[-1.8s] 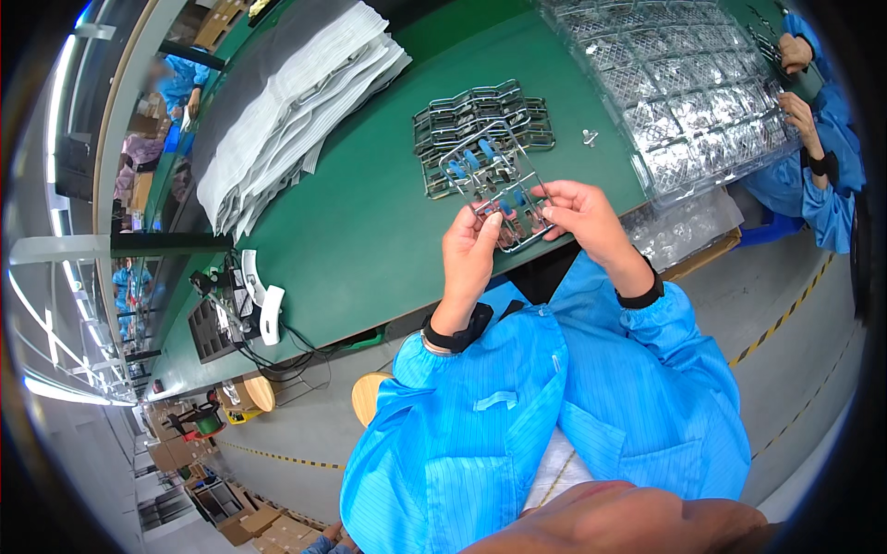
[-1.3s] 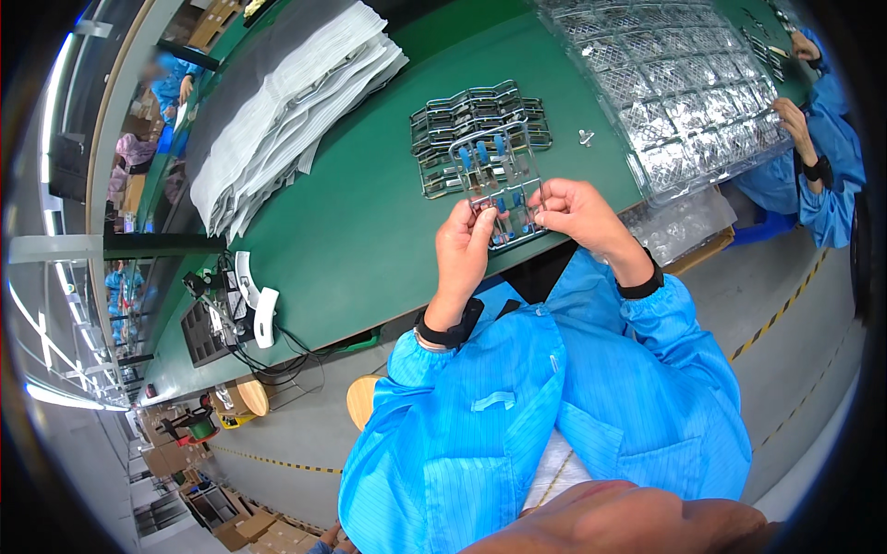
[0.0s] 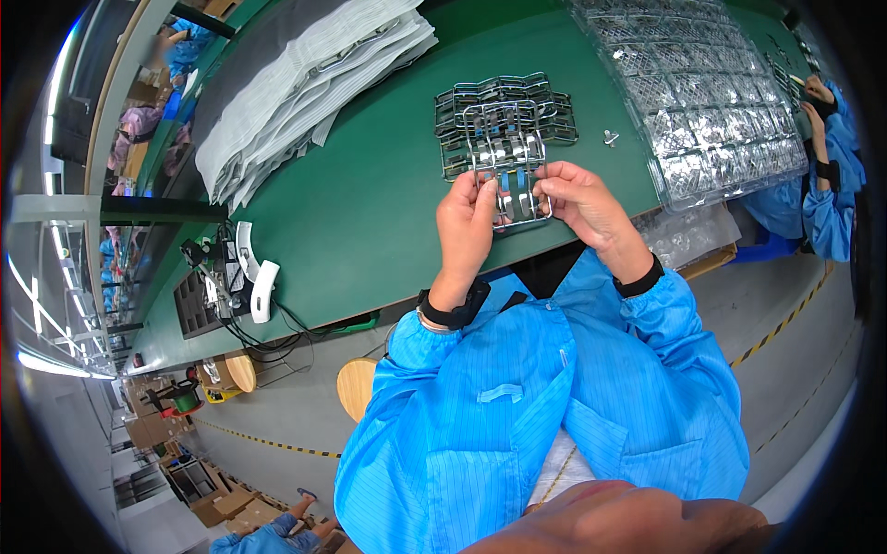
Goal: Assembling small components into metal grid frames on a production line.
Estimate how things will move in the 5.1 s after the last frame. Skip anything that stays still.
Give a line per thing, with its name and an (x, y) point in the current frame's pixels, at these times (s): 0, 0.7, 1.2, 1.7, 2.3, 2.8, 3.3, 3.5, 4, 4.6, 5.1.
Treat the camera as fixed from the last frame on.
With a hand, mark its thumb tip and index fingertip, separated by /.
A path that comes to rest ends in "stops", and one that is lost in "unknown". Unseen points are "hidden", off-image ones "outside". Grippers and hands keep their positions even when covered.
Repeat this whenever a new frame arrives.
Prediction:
metal wire grid frame: (507, 166) (499, 164) (488, 169) (492, 170) (528, 177) (528, 173) (540, 189) (546, 184) (570, 179) (573, 180) (526, 178)
left hand: (494, 186)/(498, 181) (487, 185)/(489, 177) (479, 181)/(484, 176) (476, 181)/(480, 177) (526, 211)/(527, 190) (529, 206)/(525, 190) (526, 206)/(529, 198) (536, 203)/(537, 195) (555, 197)/(558, 200) (553, 197)/(554, 200) (508, 199)/(507, 183)
right hand: (546, 192)/(537, 175) (539, 209)/(524, 184) (532, 204)/(521, 165) (533, 212)/(518, 175) (550, 211)/(543, 208) (541, 216)/(529, 198) (548, 214)/(539, 201) (557, 214)/(554, 199) (576, 218)/(574, 195) (583, 217)/(581, 199) (617, 191)/(615, 176)

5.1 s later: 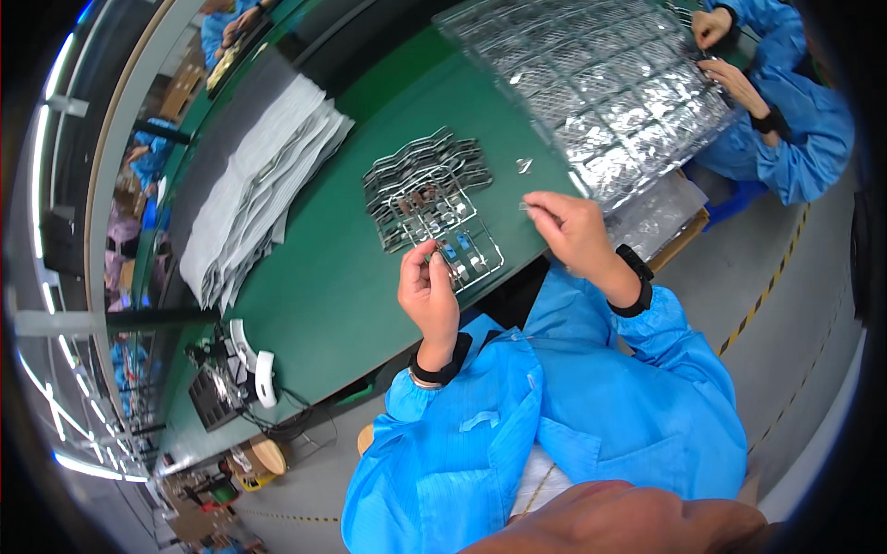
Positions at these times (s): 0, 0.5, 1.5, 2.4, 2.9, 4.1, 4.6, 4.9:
metal wire grid frame: (449, 235) (422, 251) (443, 233) (447, 229) (448, 250) (453, 249) (449, 250) (444, 246)
small metal clip: (524, 206) (523, 192) (522, 167) stops
left hand: (437, 260)/(433, 245) (413, 274)/(399, 257) (438, 263)/(431, 251) (463, 260)/(457, 248) (446, 259)/(453, 255) (452, 267)/(440, 269) (448, 264)/(435, 269) (441, 259)/(438, 261)
right hand: (534, 219)/(528, 206) (517, 183)/(519, 172) (478, 256)/(475, 226) (476, 239)/(476, 196) (475, 239)/(464, 200) (472, 230)/(464, 232) (474, 237)/(460, 232) (469, 246)/(450, 223)

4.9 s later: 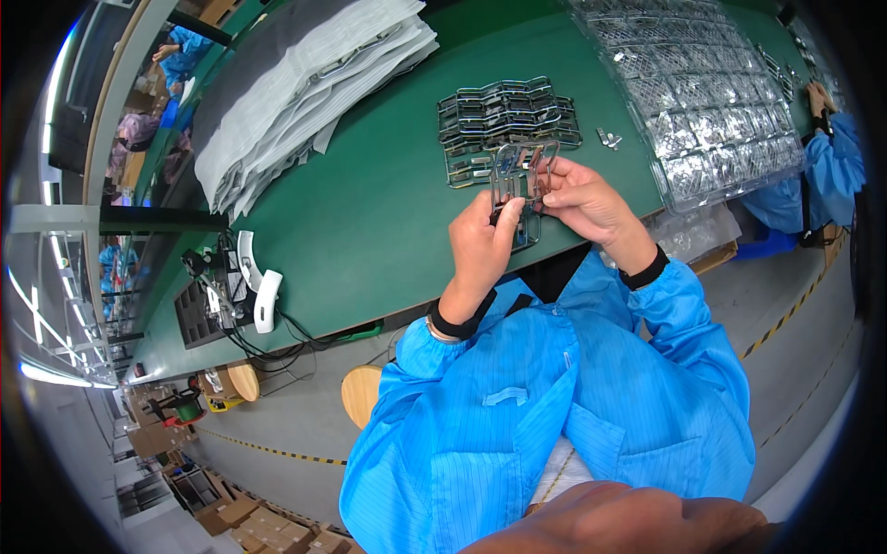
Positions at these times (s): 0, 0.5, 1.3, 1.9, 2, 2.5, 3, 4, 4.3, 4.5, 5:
small metal clip: hidden hidden hidden hidden hidden (555, 193) (571, 177) (598, 149) (606, 140) hidden hidden
left hand: (517, 206)/(512, 207) (510, 193)/(511, 198) (526, 205)/(515, 202) (533, 211)/(539, 191) (541, 212)/(540, 192) (547, 214)/(540, 202) (552, 214)/(544, 196) (517, 205)/(506, 176) (513, 202)/(455, 162) (514, 200)/(462, 163) (522, 203)/(485, 170)
right hand: (551, 200)/(533, 171) (542, 201)/(551, 146) (558, 174)/(554, 186) (554, 182)/(549, 198) (554, 185)/(550, 203) (568, 186)/(567, 200) unknown

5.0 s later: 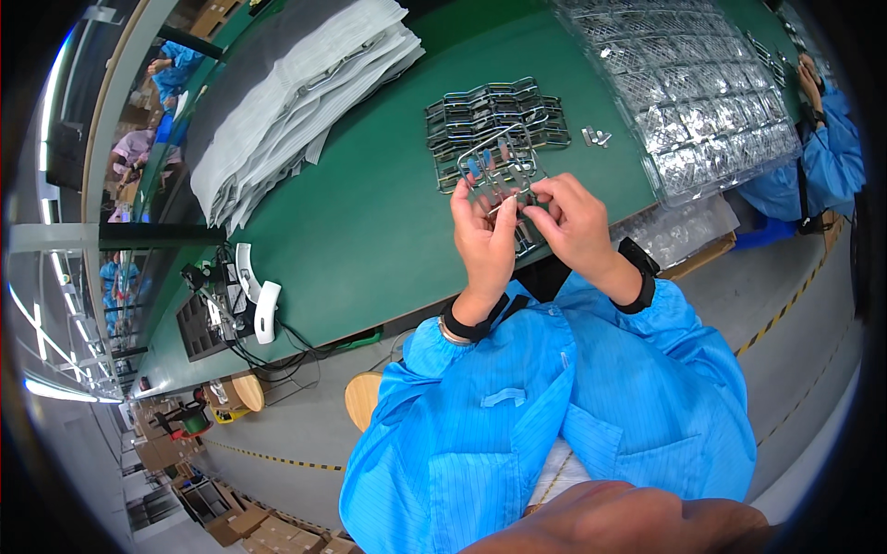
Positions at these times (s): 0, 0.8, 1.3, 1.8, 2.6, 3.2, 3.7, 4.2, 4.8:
metal wire grid frame: (503, 187) (525, 207) (526, 222) (506, 243) (525, 278) (517, 267) (528, 247) (493, 189) (518, 198)
small metal clip: hidden hidden hidden hidden hidden hidden hidden (554, 200) (530, 213)
left hand: (512, 206)/(474, 175) (531, 227)/(503, 194) (525, 235)/(509, 194) (493, 238)/(485, 195) (507, 298)/(527, 258) (504, 274)/(507, 220) (511, 241)/(512, 197) (506, 219)/(504, 195) (524, 220)/(527, 208)
right hand: (536, 213)/(539, 196) (542, 179)/(553, 147) (534, 191)/(532, 178) (553, 188)/(531, 199) (562, 276)/(551, 278) (560, 247)/(545, 241) (554, 209)/(565, 195) (564, 197)/(554, 185) (543, 218)/(540, 208)

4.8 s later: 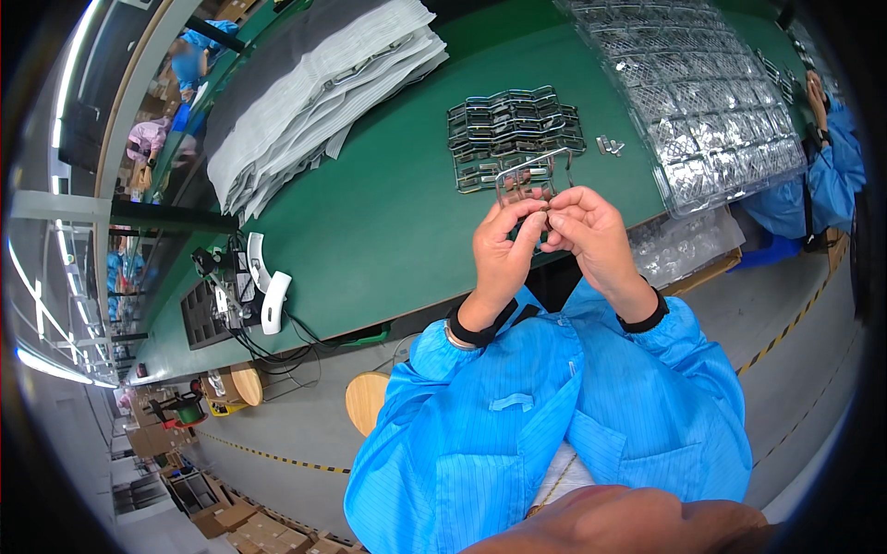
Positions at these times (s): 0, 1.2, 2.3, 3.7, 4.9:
metal wire grid frame: (535, 198) (517, 207) (539, 210) (540, 200) (524, 197)
small metal clip: (547, 211) (614, 152) stops
left hand: (540, 219)/(543, 208) (511, 212)/(461, 172) (540, 219)/(533, 188) (540, 217)/(544, 197) (515, 202)/(487, 170)
right hand: (559, 218)/(555, 209) (625, 171)/(618, 155) (556, 212)/(558, 198) (558, 216)/(552, 202) (618, 158)/(618, 151)

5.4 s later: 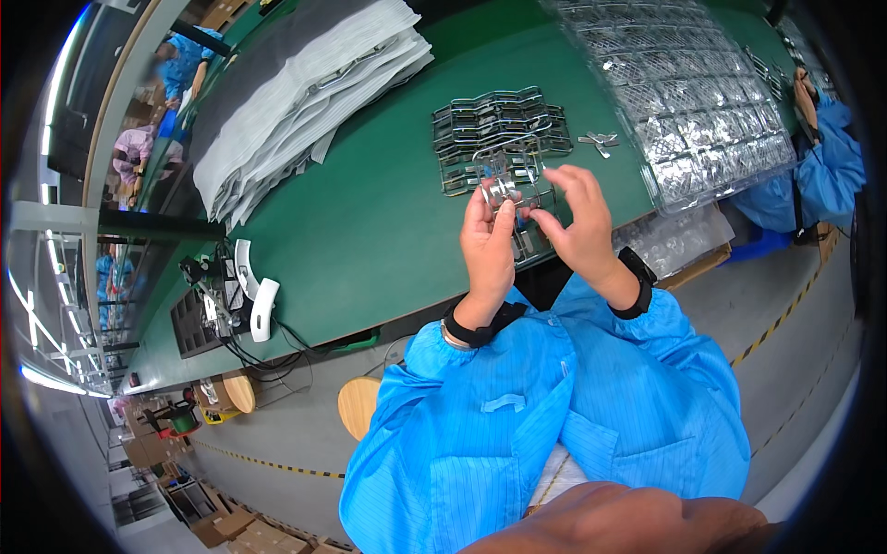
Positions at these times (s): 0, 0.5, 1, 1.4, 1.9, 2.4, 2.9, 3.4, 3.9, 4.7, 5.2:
metal wire grid frame: (511, 198) (516, 199) (519, 200) (517, 198) (528, 206) (522, 196) (507, 193) (505, 191) (517, 201) (505, 190) (479, 178)
left hand: (508, 205)/(494, 179) (512, 213)/(498, 185) (504, 204)/(495, 182) (502, 200)/(494, 176) (510, 206)/(506, 181) (506, 200)/(502, 179) (490, 198)/(477, 176) (502, 200)/(479, 174) (514, 209)/(498, 180) (505, 223)/(485, 196) (469, 196)/(464, 186)
right hand: (549, 201)/(557, 168) (534, 214)/(543, 186) (534, 212)/(537, 200) (547, 199)/(534, 198) (560, 198)/(553, 187) (551, 199)/(537, 188) (602, 158)/(598, 142) (562, 218)/(559, 199) (534, 244)/(541, 232) (542, 226)/(546, 220) (595, 164)/(595, 158)

